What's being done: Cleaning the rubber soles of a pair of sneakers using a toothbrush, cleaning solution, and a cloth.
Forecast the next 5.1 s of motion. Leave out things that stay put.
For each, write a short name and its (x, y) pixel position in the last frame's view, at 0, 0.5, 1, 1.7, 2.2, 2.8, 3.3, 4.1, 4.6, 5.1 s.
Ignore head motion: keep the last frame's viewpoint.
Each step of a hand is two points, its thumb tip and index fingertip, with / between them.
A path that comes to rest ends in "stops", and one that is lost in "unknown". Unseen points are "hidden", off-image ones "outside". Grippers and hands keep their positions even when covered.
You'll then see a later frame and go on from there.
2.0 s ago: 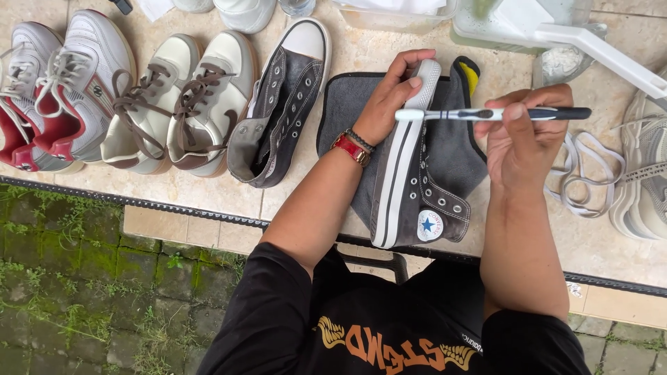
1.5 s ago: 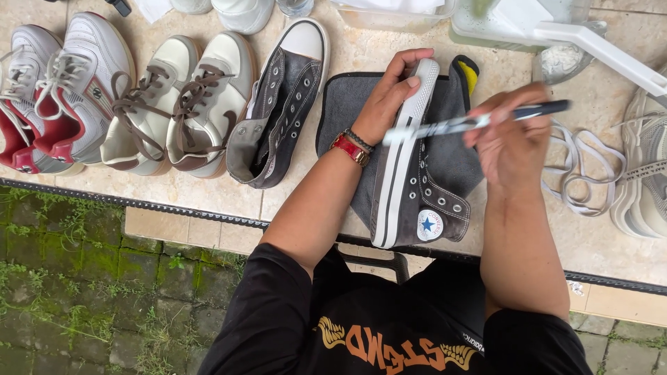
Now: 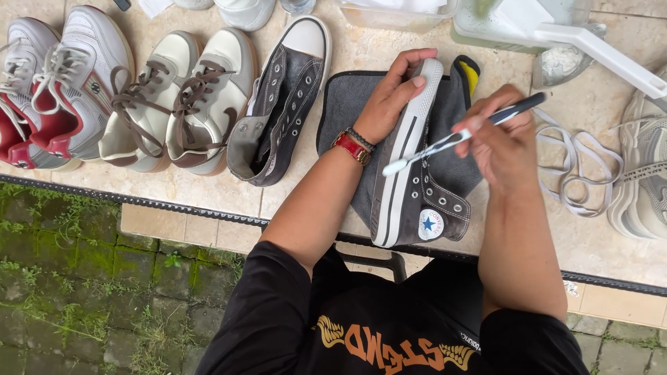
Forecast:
black and white toothbrush: (464, 134) (466, 126) (482, 112) (460, 129) (469, 117) (476, 111) (473, 108) (480, 103) (478, 112) (478, 119)
right hand: (467, 120)/(480, 118) (474, 107)/(481, 113) (496, 99)/(510, 97) (472, 115)/(479, 110) (486, 103)/(492, 108) (495, 101)/(502, 101) (491, 97)/(500, 99) (498, 95)/(510, 94) (496, 98)/(507, 97) (494, 102)/(504, 102)

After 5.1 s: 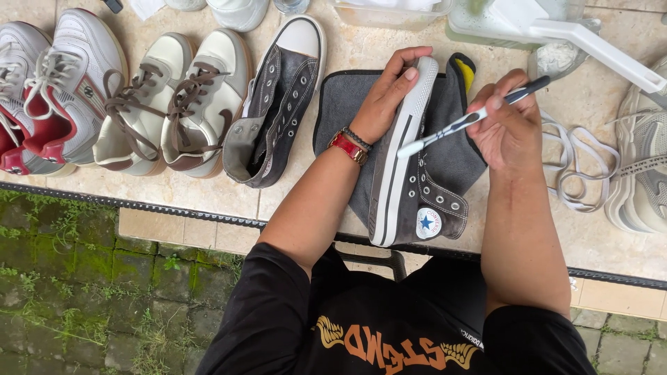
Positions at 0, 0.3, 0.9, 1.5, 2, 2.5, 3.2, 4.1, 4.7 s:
black and white toothbrush: (474, 117) (482, 93) (495, 106) (471, 131) (471, 128) (460, 132) (436, 183) (433, 180) (457, 138)
right hand: (490, 99)/(499, 99) (503, 82)/(514, 87) (512, 93)/(528, 94) (471, 118)/(489, 114) (485, 115)/(493, 118) (461, 120)/(477, 114) (431, 179)/(437, 166) (436, 174)/(437, 164) (462, 125)/(470, 118)

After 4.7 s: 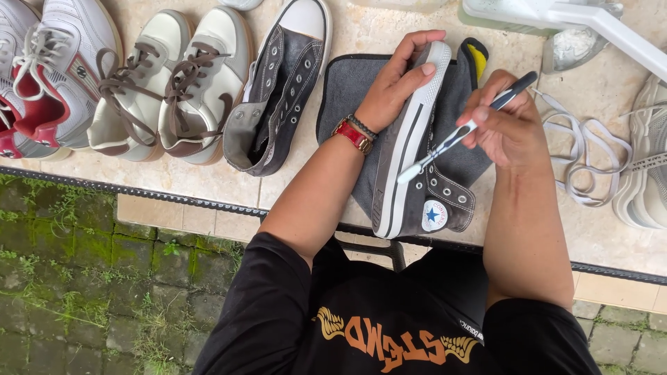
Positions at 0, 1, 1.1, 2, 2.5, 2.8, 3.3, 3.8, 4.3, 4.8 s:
dark gray high-top sneaker: (414, 149) (404, 150) (406, 149) (398, 149) (384, 146) (387, 145) (388, 145) (377, 144) (407, 128) (413, 137)
black and white toothbrush: (468, 127) (459, 116) (452, 139) (452, 135) (453, 103) (466, 134) (458, 113) (479, 128) (461, 140) (487, 146)
left hand: (432, 67)/(443, 37) (408, 66)/(430, 32) (409, 65)/(431, 32) (401, 65)/(429, 33) (371, 66)/(411, 24) (376, 68)/(415, 27) (377, 67)/(416, 27) (355, 63)/(391, 20) (393, 45)/(405, 13) (388, 51)/(420, 27)
right hand: (474, 113)/(483, 106) (476, 101)/(482, 102) (462, 123)/(466, 119) (462, 119)/(465, 118) (492, 92)/(484, 88) (486, 110)/(487, 112) (487, 100)/(488, 99) (469, 98)/(483, 104) (439, 104)/(454, 104) (458, 106)/(486, 109)

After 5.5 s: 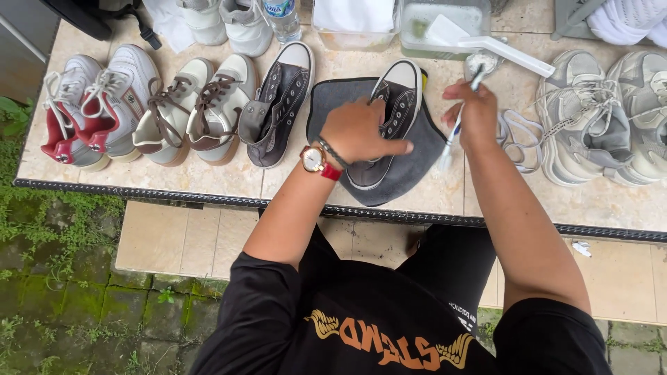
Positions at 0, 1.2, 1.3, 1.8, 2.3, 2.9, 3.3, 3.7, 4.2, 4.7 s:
dark gray high-top sneaker: (388, 118) (377, 124) (376, 123) (370, 120) (369, 120) (382, 124) stops
black and white toothbrush: (461, 118) (431, 125) (433, 126) (430, 112) (428, 109) (411, 163) (431, 153) (405, 146) (397, 159) (415, 154)
left hand: (410, 145)/(379, 127) (338, 136)/(336, 129) (335, 135)/(332, 129) (322, 131)/(323, 125) (321, 128)/(323, 125) (361, 142)/(351, 154) (348, 129)/(358, 132) (345, 133)/(356, 134) (347, 133)/(358, 136) (373, 146)/(363, 153)
right hand: (459, 80)/(451, 90) (443, 133)/(437, 125) (443, 132)/(438, 130) (446, 123)/(437, 109) (446, 123)/(438, 103) (424, 172)/(415, 163) (440, 160)/(431, 157) (413, 148)/(410, 141) (403, 159)/(401, 153) (422, 156)/(420, 150)

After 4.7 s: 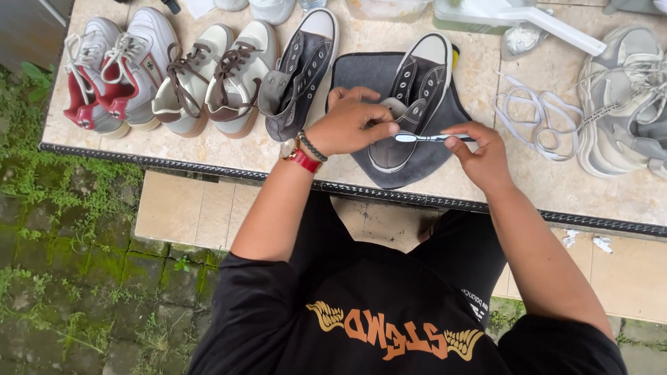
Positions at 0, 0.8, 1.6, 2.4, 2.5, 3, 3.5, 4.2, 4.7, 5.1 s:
dark gray high-top sneaker: (411, 104) (409, 108) (405, 110) (406, 109) (405, 109) (408, 109) (402, 109) (402, 109) (396, 107) (409, 107)
black and white toothbrush: (438, 138) (448, 141) (452, 127) (421, 153) (428, 150) (425, 145) (410, 177) (412, 164) (432, 158) (466, 134)
left hand: (395, 127)/(384, 134) (398, 105)/(390, 122) (384, 112)/(385, 127) (380, 122)/(382, 132) (379, 123)/(381, 132) (403, 130)/(389, 133) (374, 103)/(370, 116) (370, 93)/(376, 102) (351, 107)/(358, 113) (381, 122)/(394, 114)
right hand: (445, 140)/(444, 133) (454, 144)/(452, 137) (454, 130)/(453, 123) (421, 152)/(426, 148) (430, 148)/(435, 144) (427, 143)/(430, 142) (412, 174)/(416, 170) (413, 163)/(417, 162) (433, 160)/(435, 156) (468, 138)/(461, 136)

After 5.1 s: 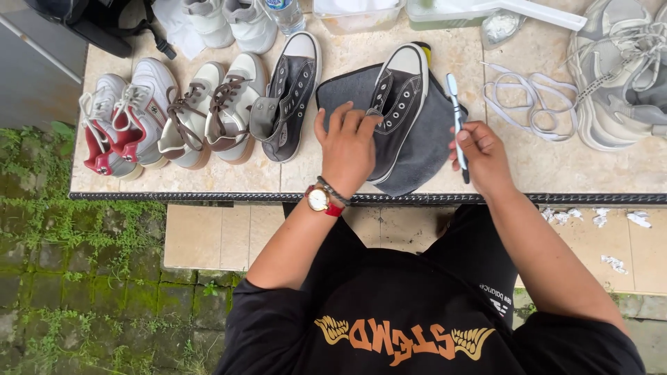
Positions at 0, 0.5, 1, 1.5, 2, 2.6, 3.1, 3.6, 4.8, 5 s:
dark gray high-top sneaker: (394, 110) (392, 108) (390, 106) (388, 107) (388, 111) (382, 120) stops
black and white toothbrush: (459, 127) (445, 135) (444, 135) (446, 135) (450, 135) (396, 182) (433, 128) (438, 103) (435, 104) (431, 124)
left hand: (369, 129)/(380, 120) (403, 157)/(395, 122) (408, 142)/(392, 102) (410, 128)/(385, 109) (382, 102)/(372, 102) (369, 98)/(369, 111) (364, 96)/(367, 110) (363, 98)/(367, 102) (356, 95)/(368, 91) (365, 111)/(369, 93)
right hand: (461, 131)/(453, 130) (448, 139)/(444, 141) (449, 141)/(443, 141) (449, 142)/(444, 142) (456, 142)/(446, 141) (401, 184)/(395, 176) (435, 133)/(430, 124) (441, 106)/(438, 98) (440, 108)/(437, 98) (436, 127)/(430, 119)

